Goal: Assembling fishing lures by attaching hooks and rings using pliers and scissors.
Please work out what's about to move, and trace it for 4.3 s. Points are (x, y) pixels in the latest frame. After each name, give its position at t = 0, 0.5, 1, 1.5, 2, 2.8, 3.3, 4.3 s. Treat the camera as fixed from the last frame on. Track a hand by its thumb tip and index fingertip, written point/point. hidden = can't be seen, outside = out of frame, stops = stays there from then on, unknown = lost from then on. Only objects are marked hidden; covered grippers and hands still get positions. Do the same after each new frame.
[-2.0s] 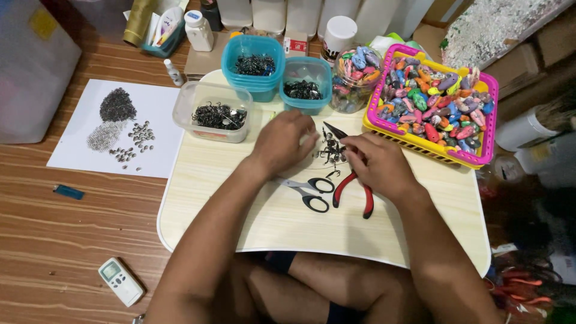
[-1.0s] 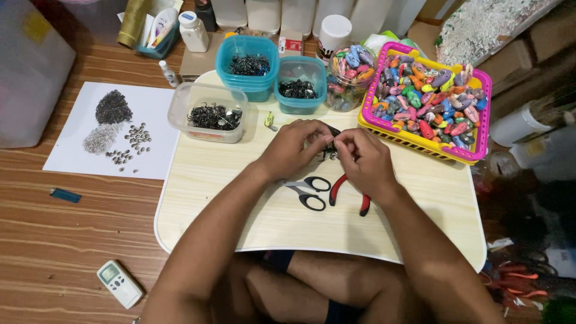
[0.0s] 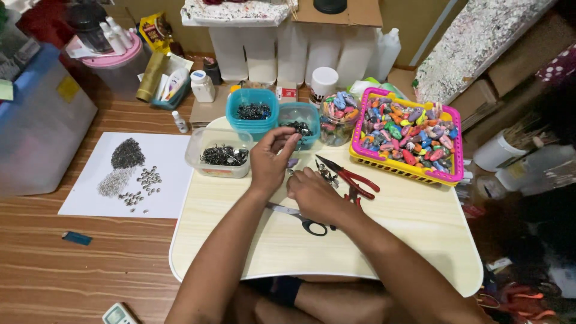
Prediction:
left hand: (296, 139)/(294, 131) (309, 146)/(305, 133) (314, 149)/(311, 140) (313, 148)/(314, 136) (312, 144)/(313, 133) (326, 161)/(324, 138) (337, 173)/(339, 166) (328, 159)/(331, 151)
right hand: (292, 195)/(294, 194) (330, 154)/(326, 148) (348, 152)/(348, 148) (345, 161)/(336, 156) (349, 164)/(338, 160) (330, 157)/(327, 152) (333, 158)/(333, 136) (337, 158)/(333, 144)

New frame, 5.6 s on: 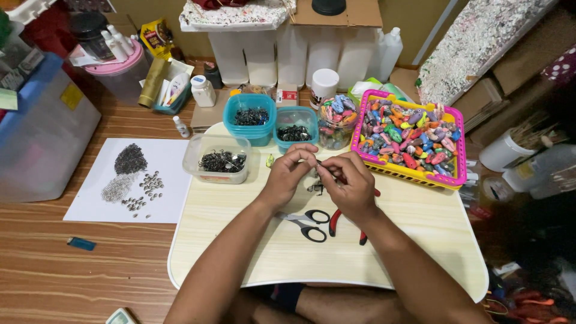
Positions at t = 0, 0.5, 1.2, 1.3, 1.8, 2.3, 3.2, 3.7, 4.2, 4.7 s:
left hand: (311, 163)/(314, 167) (313, 164)/(316, 168) (312, 162)/(315, 167) (313, 163)/(316, 168) (318, 164)/(321, 163) (316, 165)/(315, 159) (316, 163)/(317, 160) (313, 161)/(316, 158) (312, 161)/(313, 157) (301, 156)/(304, 152)

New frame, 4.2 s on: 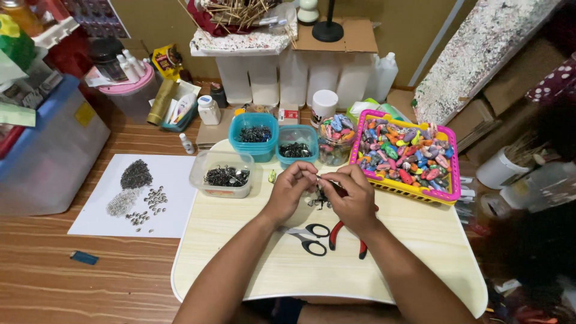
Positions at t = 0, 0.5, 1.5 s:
thin clear fishing line: hidden (317, 174) (332, 169)
right hand: (321, 183)/(325, 176) (329, 179)/(332, 173) (353, 169)/(355, 167)

